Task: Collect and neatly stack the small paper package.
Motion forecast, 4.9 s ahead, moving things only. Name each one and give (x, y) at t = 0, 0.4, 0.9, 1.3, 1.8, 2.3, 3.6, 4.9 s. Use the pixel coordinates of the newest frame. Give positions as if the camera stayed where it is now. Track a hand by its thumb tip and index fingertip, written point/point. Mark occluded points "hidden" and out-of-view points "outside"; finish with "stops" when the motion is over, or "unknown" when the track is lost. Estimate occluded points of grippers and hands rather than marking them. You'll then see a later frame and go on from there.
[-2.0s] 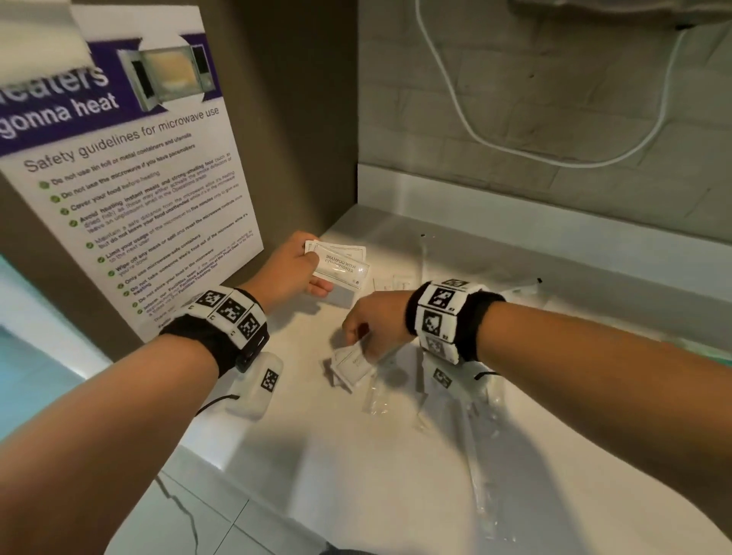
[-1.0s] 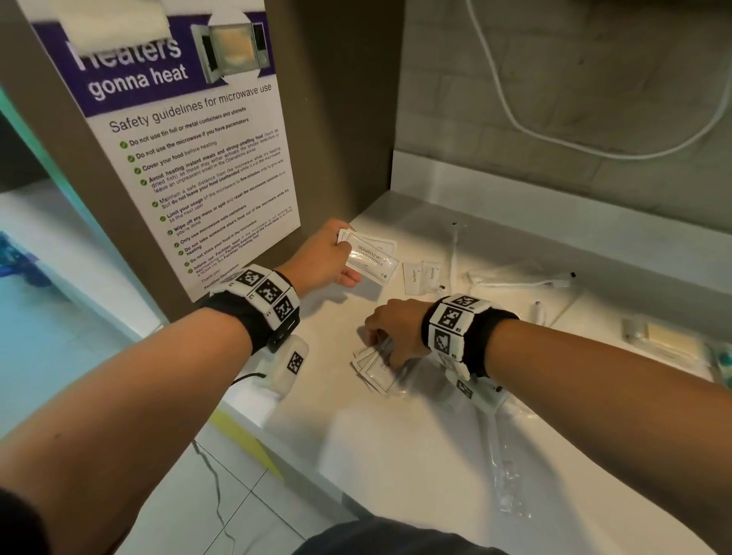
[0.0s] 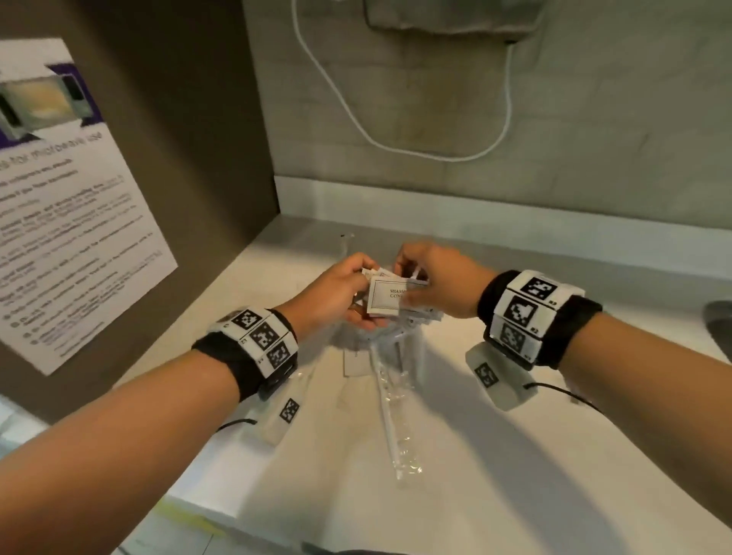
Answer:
stack of white shampoo sachets: (389, 295) (485, 385) (507, 394) (506, 392) (504, 388) (501, 384) (503, 346) (505, 334)
left hand: (369, 278)/(381, 276) (498, 408)/(493, 381) (496, 406)/(488, 386) (488, 411)/(489, 388) (496, 418)/(493, 383) (495, 393)/(495, 382) (497, 338)/(484, 333) (496, 349)/(494, 329)
right hand: (399, 297)/(396, 273) (505, 386)/(499, 371) (509, 411)/(518, 379) (524, 408)/(518, 387) (514, 400)/(511, 386) (519, 401)/(522, 391) (523, 357)/(530, 340) (519, 361)/(520, 336)

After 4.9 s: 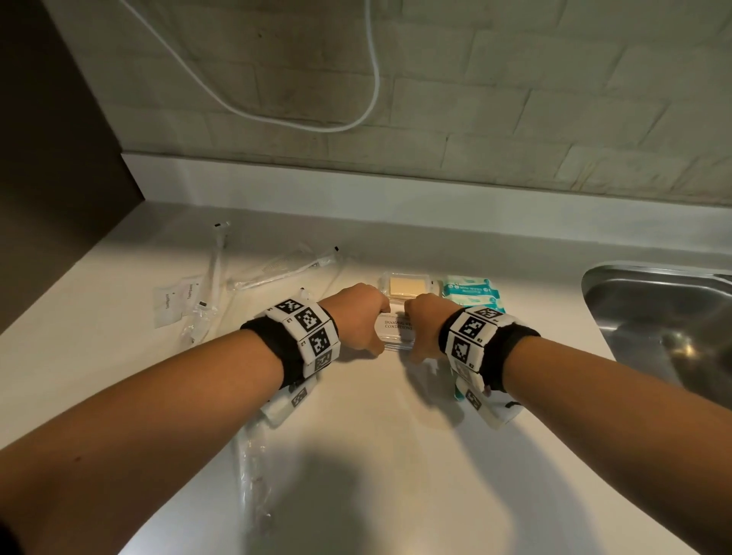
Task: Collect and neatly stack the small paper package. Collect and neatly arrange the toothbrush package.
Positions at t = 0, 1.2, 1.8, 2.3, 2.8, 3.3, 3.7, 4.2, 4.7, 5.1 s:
bunch of clear-wrapped toothbrushes: (257, 280) (257, 280) (257, 280) (223, 268) (275, 267) (226, 254) (215, 291) (87, 279) (38, 253) (83, 252)
left hand: (381, 349)/(383, 325) (276, 300)/(275, 278) (174, 334)/(165, 336) (243, 281)/(230, 260) (281, 272)/(288, 262) (258, 250)/(251, 227) (241, 291)/(230, 265) (142, 269)/(126, 251) (104, 247)/(99, 235) (130, 254)/(128, 245)
right hand: (407, 359)/(411, 329) (326, 344)/(335, 308) (224, 429)/(244, 411) (283, 325)/(302, 315) (274, 353)/(304, 338) (303, 290)/(325, 281) (237, 289)/(258, 276) (129, 298)/(170, 284) (193, 274)/(208, 262) (209, 280)/(227, 255)

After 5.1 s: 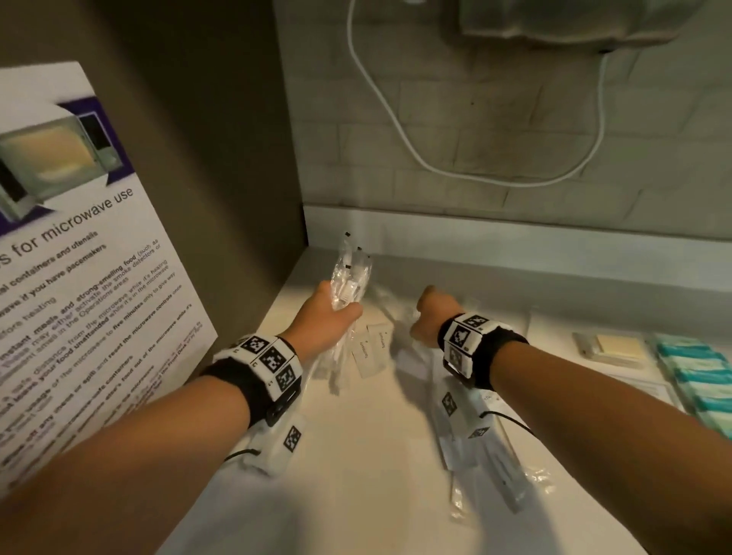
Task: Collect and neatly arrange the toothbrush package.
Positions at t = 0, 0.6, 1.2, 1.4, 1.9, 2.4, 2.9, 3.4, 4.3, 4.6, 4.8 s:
bunch of clear-wrapped toothbrushes: (345, 303) (333, 318) (344, 323) (368, 333) (390, 332) (378, 339) (368, 325) (346, 340) stops
bunch of white toothpaste sachets: (477, 437) (477, 437) (459, 431) (476, 445) (513, 498) stops
left hand: (356, 304)/(346, 294) (357, 312)/(330, 290) (368, 326)/(336, 296) (397, 338)/(365, 309) (416, 330)/(385, 310) (387, 350)/(366, 334) (385, 323)/(379, 320) (342, 344)/(340, 348) (326, 330)/(317, 307) (316, 353)/(329, 337) (321, 369)/(325, 335)
right hand: (415, 330)/(423, 305) (368, 369)/(367, 338) (411, 401)/(389, 361) (445, 439)/(416, 393) (408, 383)/(418, 339) (419, 376)/(427, 344) (383, 314)/(392, 302) (368, 351)/(365, 326) (337, 385)/(343, 340) (329, 373)/(338, 335) (322, 378)/(338, 342)

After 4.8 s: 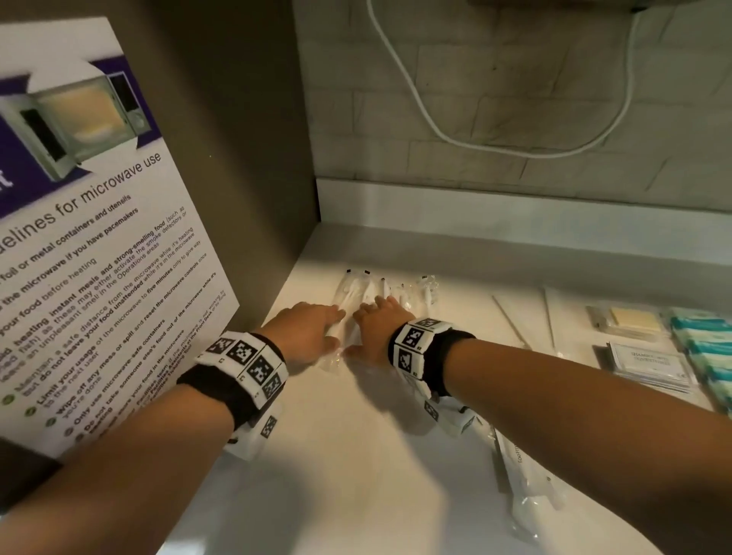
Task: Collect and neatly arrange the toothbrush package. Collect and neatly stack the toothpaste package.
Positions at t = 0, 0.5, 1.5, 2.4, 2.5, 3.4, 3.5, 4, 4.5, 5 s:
bunch of clear-wrapped toothbrushes: (360, 311) (363, 308) (379, 309) (397, 315) (399, 313) (399, 316) (400, 315) (406, 317) stops
bunch of white toothpaste sachets: (524, 463) (524, 463) (524, 463) (524, 463) (524, 463) (524, 463) (524, 463) (524, 463) (553, 435) (584, 441)
left hand: (338, 339)/(341, 307) (339, 315)/(344, 295) (367, 337)/(369, 304) (408, 354)/(411, 317) (411, 362)/(412, 326) (409, 354)/(411, 318) (409, 354)/(412, 317) (449, 339)/(456, 319) (489, 402)/(480, 375) (485, 381)/(495, 381)
right hand: (340, 347)/(355, 314) (347, 350)/(365, 310) (371, 370)/(380, 318) (425, 330)/(425, 303) (428, 346)/(432, 317) (435, 355)/(434, 319) (435, 355)/(434, 320) (481, 361)/(473, 325) (544, 408)/(514, 387) (557, 393)/(543, 384)

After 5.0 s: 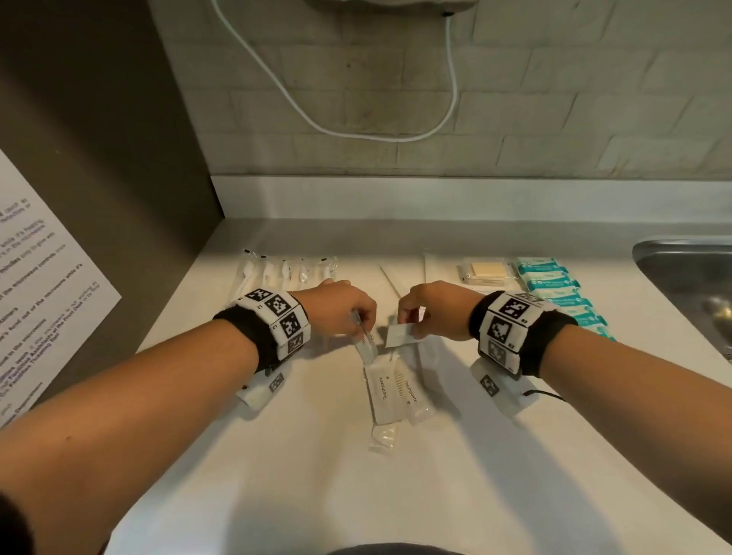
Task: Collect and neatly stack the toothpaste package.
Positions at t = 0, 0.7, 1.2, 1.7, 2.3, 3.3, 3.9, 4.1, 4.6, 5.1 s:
bunch of white toothpaste sachets: (387, 349) (380, 361) (381, 363) (402, 322) (426, 312) (399, 315) (438, 347) (488, 346) (541, 360) (522, 365)
left hand: (362, 334)/(368, 333) (373, 336)/(370, 313) (378, 341)/(378, 314) (403, 311)/(396, 299) (423, 302)/(421, 302) (389, 304)/(397, 289) (414, 336)/(442, 317) (481, 324)/(490, 327) (517, 365)/(514, 360) (497, 365)/(492, 360)
right hand: (411, 332)/(402, 327) (391, 391)/(367, 380) (396, 382)/(387, 371) (411, 338)/(415, 288) (415, 335)/(421, 300) (420, 421)/(441, 418) (449, 386)/(446, 359) (483, 355)/(487, 294) (522, 360)/(520, 351) (513, 370)/(514, 359)

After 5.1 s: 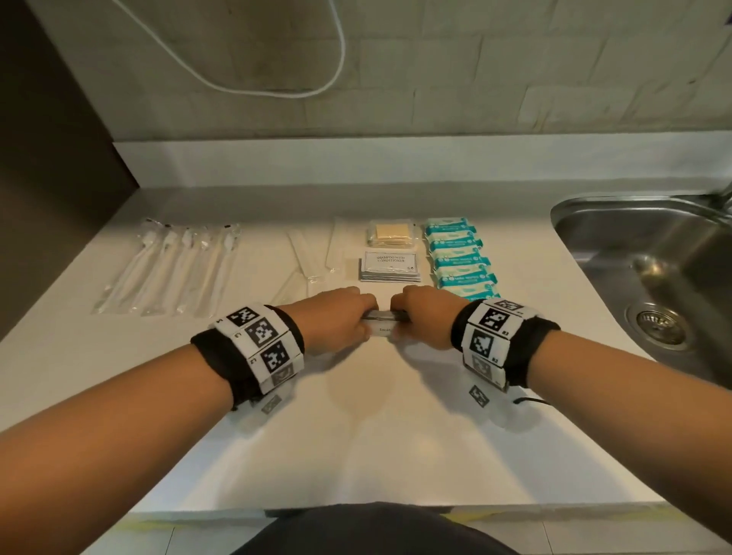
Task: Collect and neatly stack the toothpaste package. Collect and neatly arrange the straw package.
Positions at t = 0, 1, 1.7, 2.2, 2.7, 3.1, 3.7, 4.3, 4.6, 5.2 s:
bunch of white toothpaste sachets: (381, 322) (384, 325) (386, 318) (389, 312) (394, 306) (394, 305) (413, 304) (413, 304) (413, 304) hidden
long wrapped straw package: (299, 253) (299, 253) (299, 253) (299, 253) (299, 253) (299, 253) (306, 261) (286, 237) (260, 292) (275, 288)
long wrapped straw package: hidden hidden hidden hidden hidden hidden (315, 282) (317, 289) (277, 314) (296, 272)
left hand: (372, 324)/(372, 320) (367, 312)/(372, 305) (377, 337)/(374, 302) (377, 325)/(375, 306) (382, 315)/(376, 299) (387, 315)/(383, 288) (317, 252)/(287, 259) (286, 249)/(277, 245) (257, 306)/(245, 293) (267, 301)/(276, 294)
right hand: (387, 328)/(394, 319) (405, 322)/(403, 303) (397, 330)/(393, 298) (396, 325)/(400, 305) (401, 319)/(405, 296) (405, 319)/(400, 286) (302, 332)/(314, 324) (305, 328)/(338, 292) (256, 353)/(297, 316) (278, 308)/(315, 275)

